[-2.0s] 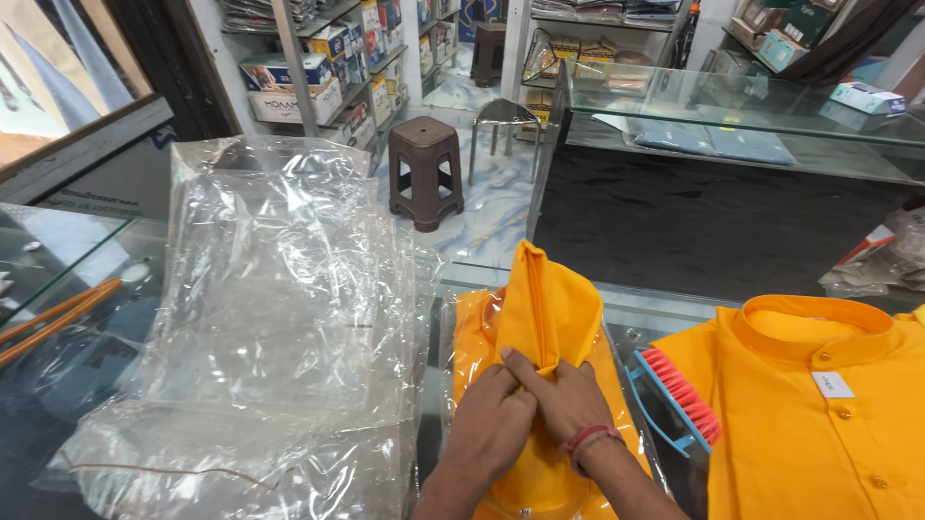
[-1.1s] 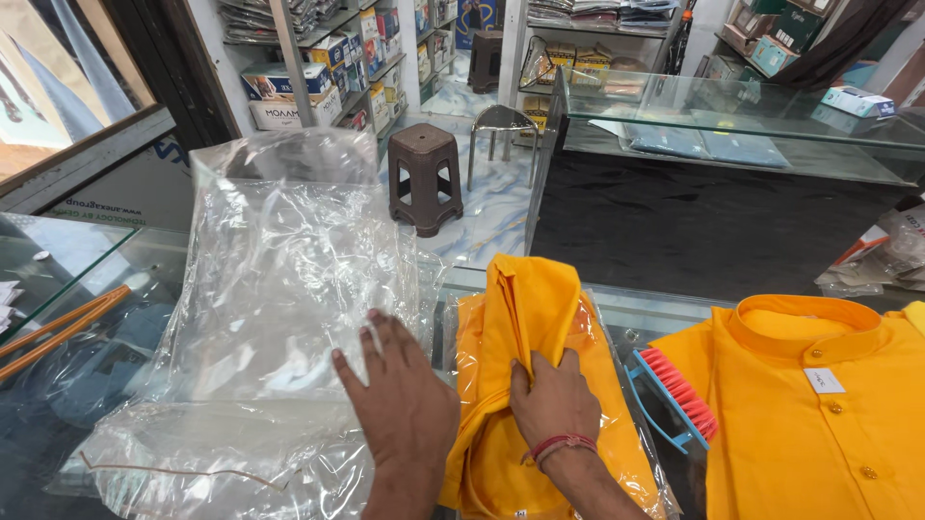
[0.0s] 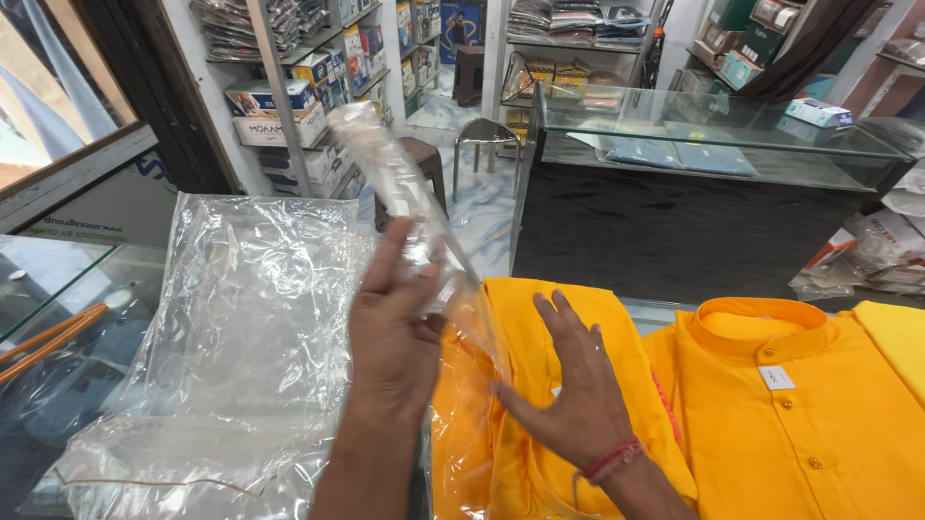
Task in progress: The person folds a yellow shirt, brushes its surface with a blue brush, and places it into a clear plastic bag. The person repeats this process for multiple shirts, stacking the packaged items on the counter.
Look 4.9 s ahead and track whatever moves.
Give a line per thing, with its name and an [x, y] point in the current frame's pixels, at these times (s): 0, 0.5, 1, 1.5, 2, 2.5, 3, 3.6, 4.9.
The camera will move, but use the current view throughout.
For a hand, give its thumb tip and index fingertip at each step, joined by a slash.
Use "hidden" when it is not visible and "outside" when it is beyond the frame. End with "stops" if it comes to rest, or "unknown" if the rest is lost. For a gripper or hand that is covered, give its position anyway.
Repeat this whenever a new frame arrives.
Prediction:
clear plastic bag: [419, 246] [474, 311] [493, 297] [502, 335] [505, 341] [496, 335] [489, 353] [482, 353] [496, 352]
left hand: [438, 267]/[413, 216] [412, 407]/[370, 372] [443, 379]/[412, 339] [423, 369]/[420, 363] [441, 390]/[448, 394] [427, 362]/[446, 372] [449, 366]/[397, 374] [440, 380]/[392, 315] [523, 423]/[487, 386]
right hand: [508, 387]/[541, 303] [569, 372]/[587, 316] [611, 359]/[613, 320] [601, 385]/[586, 384] [601, 387]/[580, 369] [588, 362]/[578, 368] [593, 421]/[593, 429] [527, 405]/[531, 367] [595, 367]/[607, 341]

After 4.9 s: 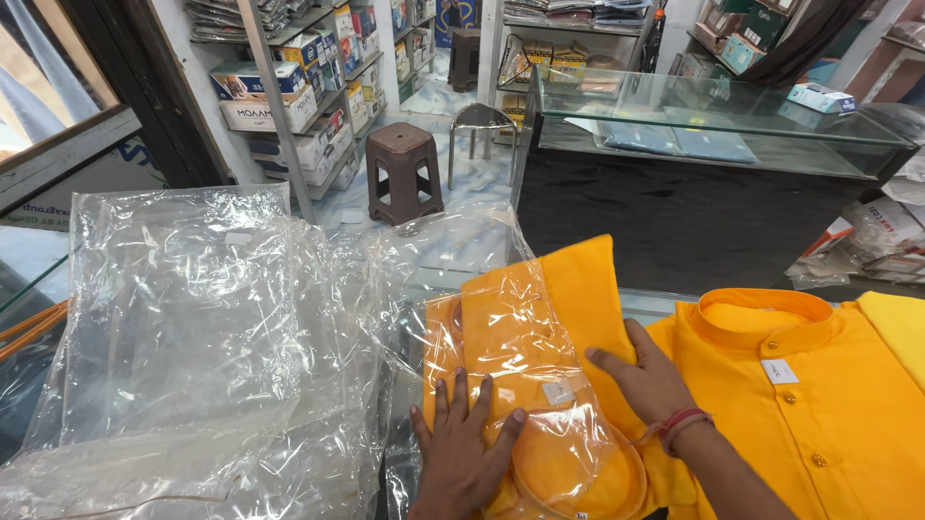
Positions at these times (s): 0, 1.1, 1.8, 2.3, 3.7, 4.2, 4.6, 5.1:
yellow folded shirt: [561, 383] [533, 354] [544, 387] [606, 386] [650, 413] [676, 394] [605, 418] [641, 409]
clear plastic bag: [494, 350] [457, 356] [457, 356] [457, 330] [484, 362] [493, 351] [479, 350] [483, 344]
left hand: [521, 417]/[483, 379] [451, 386]/[453, 382] [538, 445]/[538, 414] [524, 419]/[487, 371] [507, 411]/[498, 407] [518, 399]/[487, 397] [517, 430]/[511, 416] [499, 360]/[499, 393]
right hand: [594, 360]/[606, 332] [584, 353]/[591, 331] [512, 387]/[539, 374] [592, 397]/[599, 364] [636, 427]/[635, 387] [671, 430]/[667, 388] [601, 432]/[589, 397] [660, 450]/[629, 405]

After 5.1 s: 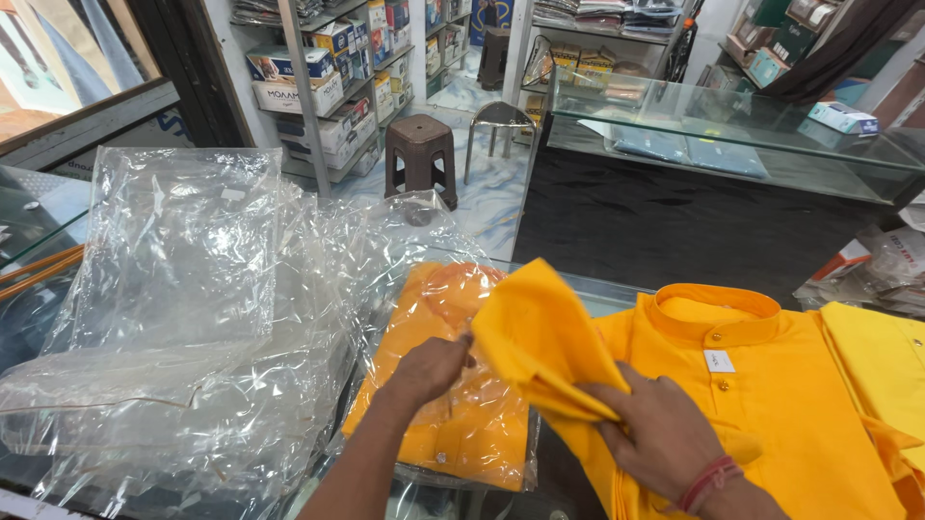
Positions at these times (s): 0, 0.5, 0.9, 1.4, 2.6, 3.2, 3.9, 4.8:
yellow folded shirt: [585, 384] [571, 402] [540, 376] [495, 378] [471, 362] [457, 342] [449, 332] [446, 331]
clear plastic bag: [437, 303] [434, 287] [453, 296] [441, 305] [439, 311] [431, 314] [434, 322] [436, 333]
left hand: [469, 334]/[468, 366] [487, 360]/[490, 329] [518, 372]/[516, 343] [504, 403]/[501, 354] [463, 413]/[476, 370] [478, 416]/[492, 373] [481, 443]/[487, 398] [417, 393]/[402, 385]
right hand: [602, 425]/[581, 384] [595, 431]/[572, 405] [573, 397]/[556, 365] [528, 382]/[542, 338] [533, 400]/[527, 375] [493, 417]/[480, 390] [499, 396]/[484, 394] [484, 404]/[499, 371]

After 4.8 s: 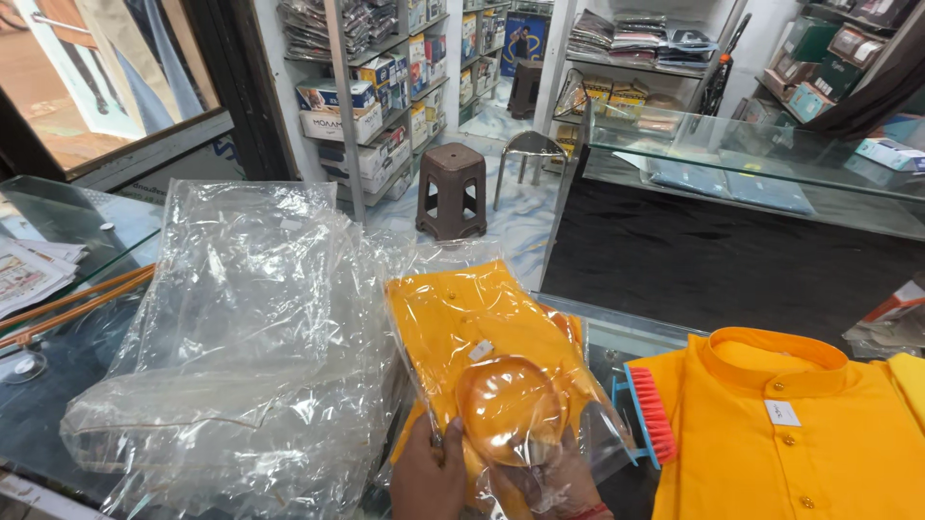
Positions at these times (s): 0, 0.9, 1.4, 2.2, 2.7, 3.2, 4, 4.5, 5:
yellow folded shirt: [484, 361] [510, 362] [503, 361] [498, 362] [500, 361] [497, 327] [514, 269] [517, 287] [503, 364]
clear plastic bag: [488, 368] [514, 373] [508, 377] [505, 377] [504, 375] [502, 339] [500, 238] [513, 222] [504, 338]
left hand: [458, 425]/[440, 415] [494, 466]/[497, 453] [493, 434]/[470, 439] [490, 457]/[475, 445] [513, 462]/[457, 433] [496, 396]/[489, 363] [442, 259]/[259, 184] [437, 218]/[432, 207] [415, 201]/[426, 222]
right hand: [523, 439]/[537, 405] [519, 433]/[530, 420] [527, 463]/[517, 456] [508, 432]/[532, 375] [510, 435]/[536, 382] [562, 381]/[542, 309] [542, 273]/[546, 235] [584, 256]/[589, 217] [632, 226]/[654, 215]

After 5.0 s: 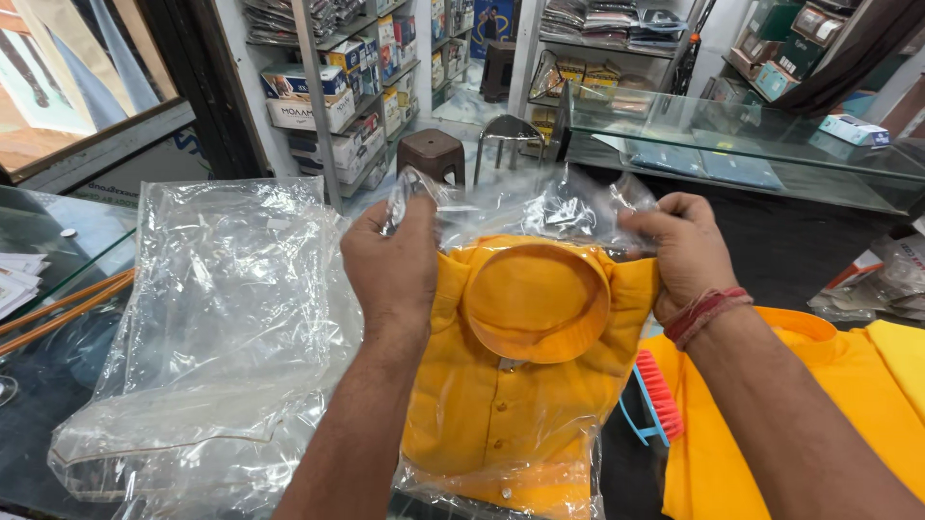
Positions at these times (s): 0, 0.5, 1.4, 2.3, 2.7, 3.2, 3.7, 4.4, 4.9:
yellow folded shirt: [517, 358] [517, 353] [522, 384] [508, 387] stops
clear plastic bag: [517, 332] [517, 346] [522, 383] [507, 389] stops
left hand: [420, 197]/[431, 218] [409, 215]/[429, 227] [478, 296]/[430, 301] [503, 364]/[486, 317] [501, 377]/[486, 328] [499, 378]/[483, 333] [499, 378]/[483, 333] [516, 372]/[501, 331] [641, 394]/[625, 360]
right hand: [634, 212]/[655, 200] [592, 324]/[585, 274] [561, 308]/[602, 307] [514, 375]/[539, 329] [512, 383]/[541, 337] [510, 386]/[538, 341] [508, 385]/[536, 340] [526, 377]/[538, 337] [642, 395]/[639, 362]

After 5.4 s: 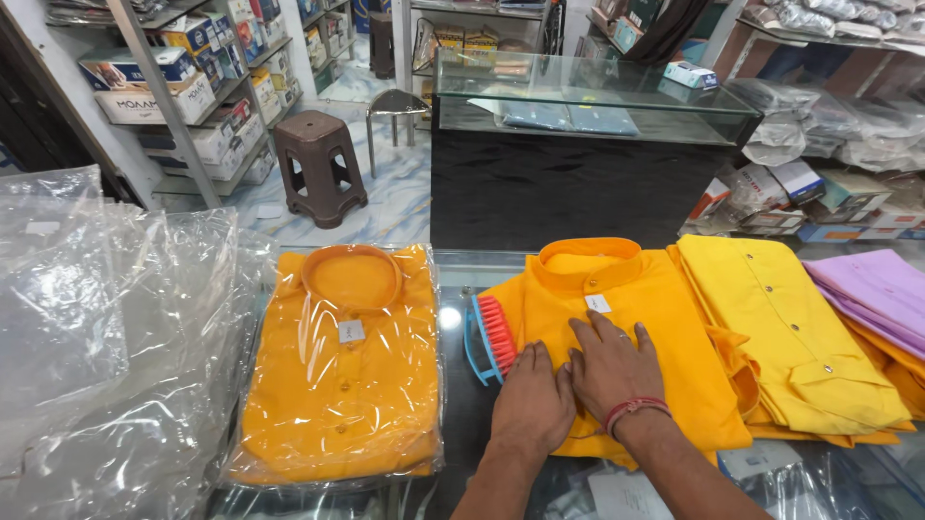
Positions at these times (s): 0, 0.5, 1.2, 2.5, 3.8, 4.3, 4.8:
yellow folded shirt: [614, 341] [613, 345] [602, 326] [372, 334] [392, 338] stops
blue brush with red bristles: [488, 339] [488, 339] [488, 339] [488, 339] [488, 339] [487, 315] [412, 347]
left hand: [564, 367]/[537, 347] [574, 370]/[501, 354] [566, 347]/[534, 329] [335, 352]/[293, 358] [355, 361]/[326, 333] [357, 362]/[324, 334] [367, 361]/[325, 330]
right hand: [572, 355]/[577, 321] [612, 343]/[693, 310] [641, 315]/[685, 302] [412, 348]/[452, 322] [439, 346]/[480, 313] [502, 329]/[512, 291] [451, 334]/[449, 322]

